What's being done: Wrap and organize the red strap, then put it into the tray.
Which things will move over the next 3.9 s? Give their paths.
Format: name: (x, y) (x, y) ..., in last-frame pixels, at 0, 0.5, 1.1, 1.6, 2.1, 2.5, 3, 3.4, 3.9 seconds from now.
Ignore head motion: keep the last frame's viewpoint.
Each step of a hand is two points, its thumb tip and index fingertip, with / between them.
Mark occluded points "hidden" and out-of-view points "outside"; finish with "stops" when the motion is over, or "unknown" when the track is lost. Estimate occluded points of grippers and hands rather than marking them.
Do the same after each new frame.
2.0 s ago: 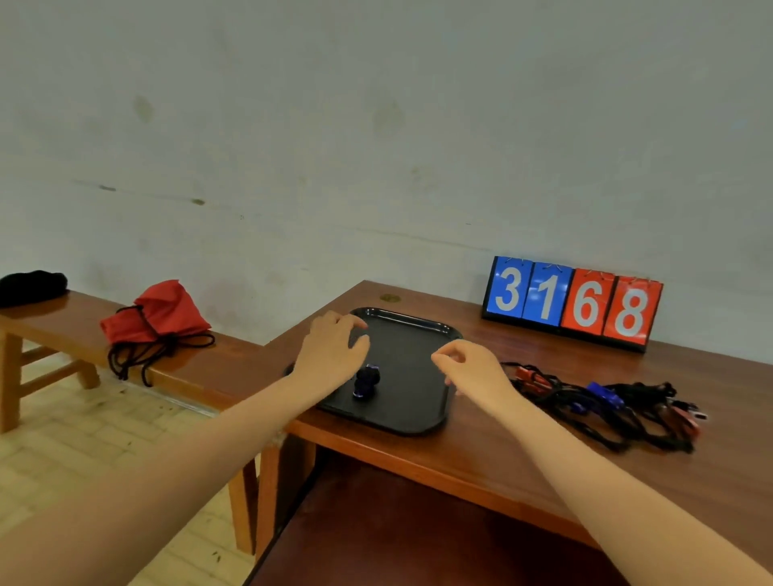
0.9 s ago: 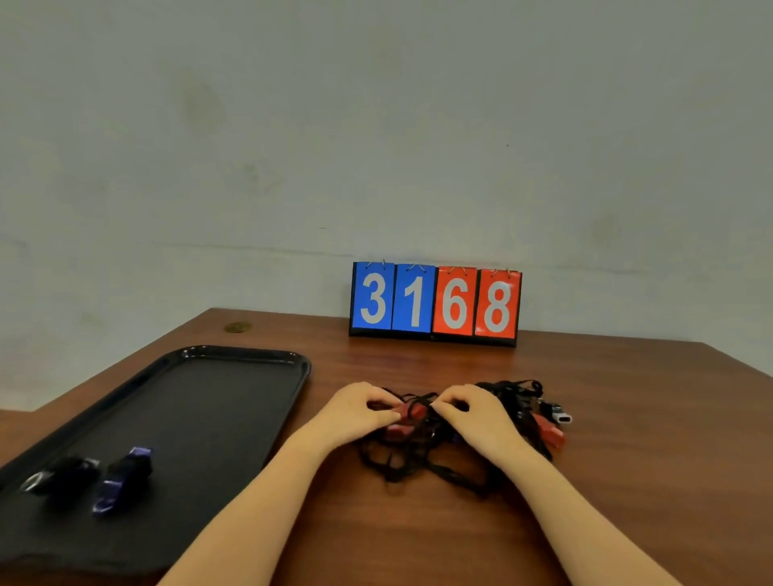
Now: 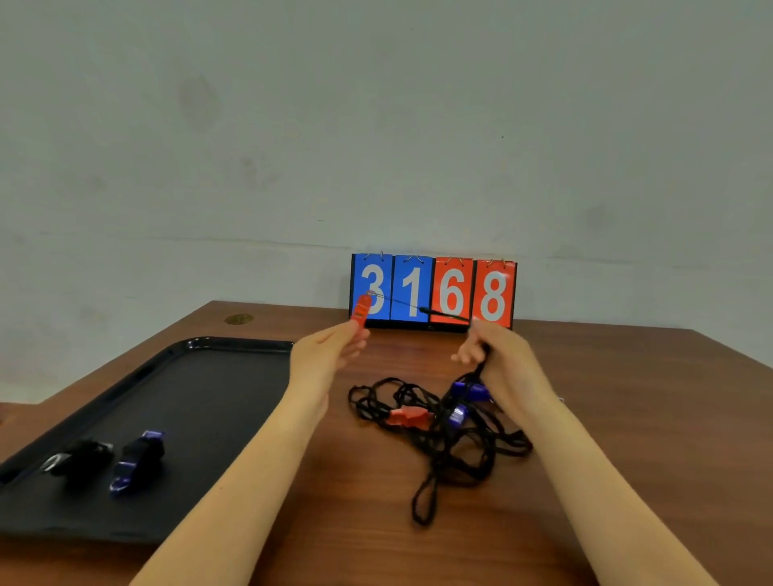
red whistle with black strap: (362, 311) (322, 331) (368, 341) (377, 342) (362, 353) (378, 374) (396, 363) (340, 338) (341, 347)
left hand: (363, 322)/(363, 323) (315, 339)/(318, 339) (358, 335)/(372, 330) (367, 332)/(382, 328) (361, 338)/(364, 339) (394, 370)/(399, 361) (393, 349)/(405, 351) (330, 329)/(340, 328) (339, 334)/(343, 333)
right hand: (466, 325)/(467, 347) (585, 306)/(571, 309) (542, 348)/(548, 333) (408, 378)/(408, 403) (465, 338)/(466, 361) (515, 322)/(507, 334) (516, 332)/(503, 337) (428, 380)/(426, 390) (430, 361)/(420, 369)

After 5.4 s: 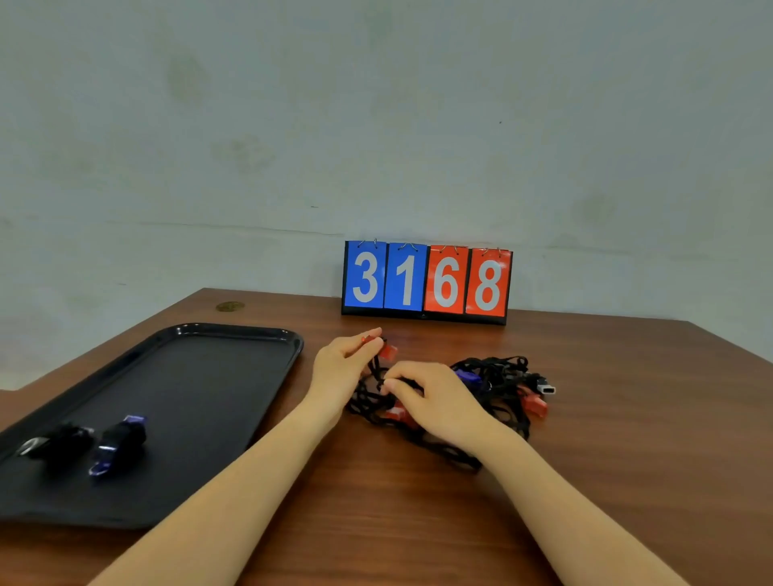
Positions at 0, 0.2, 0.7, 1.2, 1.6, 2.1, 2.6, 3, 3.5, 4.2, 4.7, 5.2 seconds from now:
red whistle with black strap: (382, 349) (397, 355) (419, 345) (396, 348) (403, 363) (427, 354) (405, 343) (387, 346) (426, 354) (400, 332) (390, 339) (396, 350)
left hand: (377, 337)/(379, 324) (389, 344)/(395, 329) (401, 336)/(417, 328) (382, 332)/(389, 320) (394, 351)/(406, 336) (412, 339)/(426, 335) (388, 332)/(401, 325) (381, 332)/(390, 321) (410, 340)/(426, 332) (383, 329)/(396, 322) (374, 332)/(380, 320) (389, 336)/(394, 320)
right hand: (387, 378)/(378, 388) (414, 348)/(402, 357) (434, 338)/(425, 346) (391, 381)/(382, 399) (425, 344)/(415, 365) (456, 327)/(443, 348) (400, 366)/(386, 379) (416, 351)/(407, 368) (436, 329)/(423, 343) (414, 354)/(395, 353) (399, 374)/(388, 364) (417, 346)/(419, 342)

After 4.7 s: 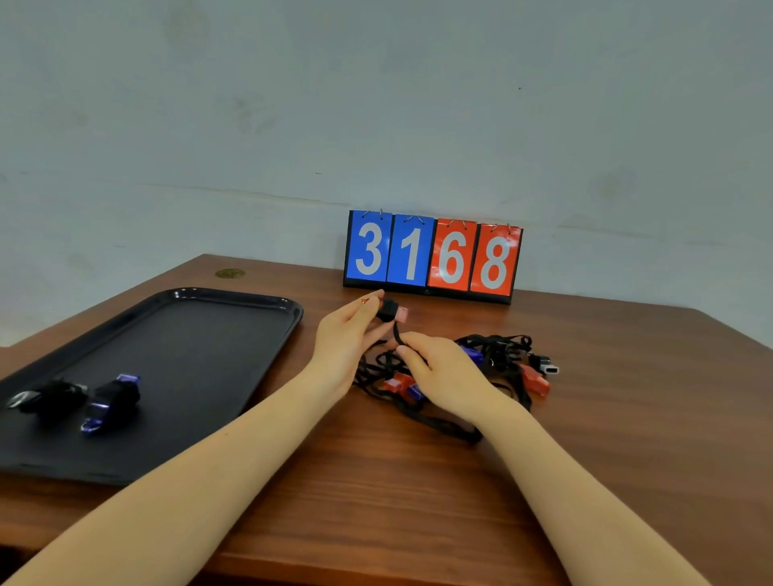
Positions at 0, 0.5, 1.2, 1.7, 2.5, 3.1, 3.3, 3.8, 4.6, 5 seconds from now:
red whistle with black strap: (391, 311) (397, 322) (412, 317) (402, 319) (405, 328) (404, 342) (401, 340) (399, 337) (393, 321) (370, 302)
left hand: (375, 302)/(382, 291) (390, 307)/(395, 292) (400, 306)/(416, 301) (395, 308)/(405, 305) (395, 316)/(413, 315) (416, 339)/(423, 340) (417, 337)/(422, 337) (411, 326)/(418, 339) (397, 307)/(410, 313) (366, 289)/(380, 291)
right hand: (398, 346)/(388, 335) (419, 318)/(421, 314) (431, 316)/(415, 329) (413, 334)/(400, 328) (427, 315)/(422, 314) (426, 318)/(419, 326) (426, 318)/(419, 331) (426, 314)/(418, 306) (450, 308)/(440, 305) (414, 340)/(405, 335)

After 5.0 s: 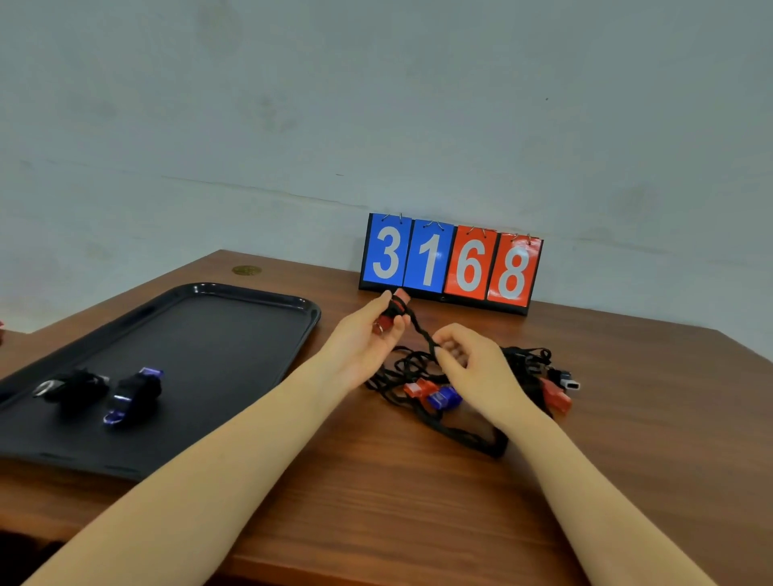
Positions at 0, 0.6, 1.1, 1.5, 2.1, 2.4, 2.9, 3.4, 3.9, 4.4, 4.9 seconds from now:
red whistle with black strap: (394, 307) (428, 343) (416, 325) (426, 334) (418, 330) (414, 329) (423, 330) (428, 334) (429, 335) (410, 323) (425, 348)
left hand: (391, 294)/(403, 296) (443, 340)/(451, 330) (413, 313)/(433, 311) (430, 321)/(440, 325) (424, 320)/(437, 318) (422, 316)/(432, 316) (427, 316)/(442, 318) (432, 323)/(446, 326) (434, 323)/(450, 326) (414, 307)/(429, 311) (430, 330)/(441, 346)
right hand: (437, 348)/(427, 343) (473, 311)/(462, 313) (439, 336)/(434, 336) (445, 332)/(438, 327) (465, 321)/(451, 313) (433, 338)/(432, 319) (440, 329)/(434, 329) (449, 337)/(429, 327) (450, 333)/(437, 331) (454, 319)/(442, 318) (448, 326)/(440, 326)

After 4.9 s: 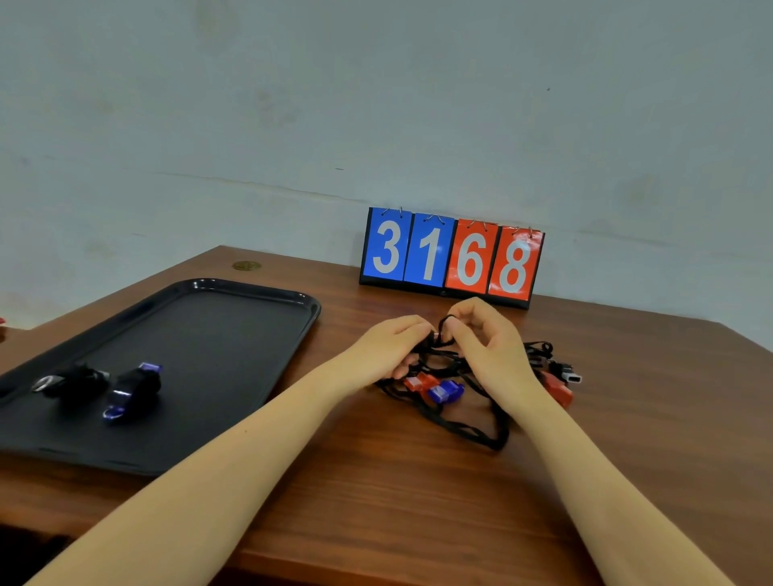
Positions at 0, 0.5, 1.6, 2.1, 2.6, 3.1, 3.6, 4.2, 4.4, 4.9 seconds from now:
red whistle with black strap: (425, 342) (419, 324) (422, 320) (403, 319) (421, 336) (421, 328) (422, 326) (405, 320) (412, 315) (406, 330)
left hand: (430, 323)/(441, 339) (431, 303)/(442, 320) (425, 301)/(437, 319) (404, 299)/(418, 314) (422, 322)/(432, 326) (442, 322)/(442, 326) (437, 312)/(442, 319) (416, 300)/(430, 308) (421, 298)/(436, 309) (415, 308)/(417, 333)
right hand: (448, 320)/(440, 320) (441, 320)/(434, 316) (462, 305)/(451, 306) (425, 336)/(420, 337) (443, 326)/(431, 324) (443, 325)/(427, 320) (433, 333)/(428, 318) (439, 330)/(423, 327) (449, 314)/(438, 315) (426, 347)/(421, 341)

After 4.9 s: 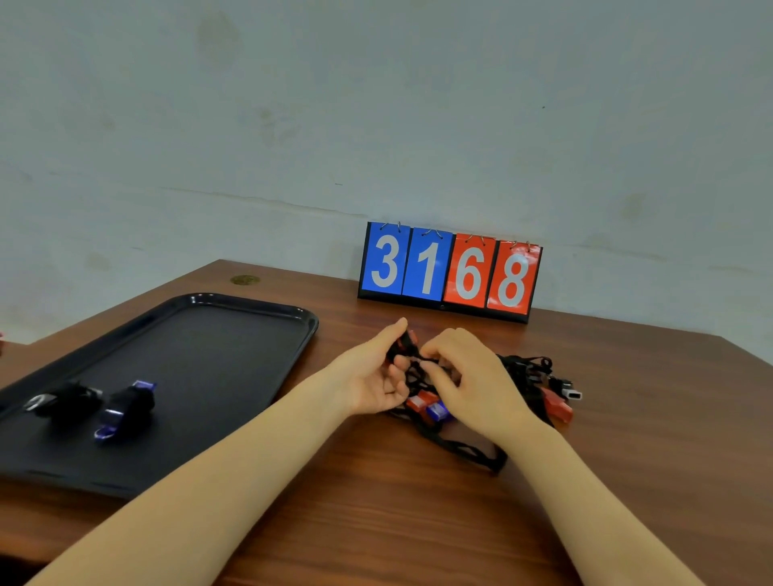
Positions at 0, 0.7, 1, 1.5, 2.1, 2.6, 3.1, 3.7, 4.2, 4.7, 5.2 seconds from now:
red whistle with black strap: (403, 347) (423, 339) (432, 341) (428, 342) (424, 342) (427, 342) (422, 346) (421, 334) (458, 334) (318, 393) (200, 417)
left hand: (413, 324)/(415, 349) (416, 332)/(427, 332) (428, 330)/(435, 341) (430, 331)/(433, 343) (422, 326)/(432, 354) (426, 325)/(446, 348) (425, 329)/(433, 345) (408, 307)/(444, 333) (411, 316)/(409, 297) (246, 330)/(269, 334) (20, 388)/(27, 373)
right hand: (424, 364)/(419, 358) (439, 340)/(434, 337) (447, 333)/(438, 327) (446, 334)/(438, 330) (442, 338)/(432, 330) (440, 334)/(434, 321) (434, 340)/(425, 333) (426, 337)/(428, 320) (458, 329)/(470, 306) (319, 377)/(319, 372) (194, 398)/(212, 390)

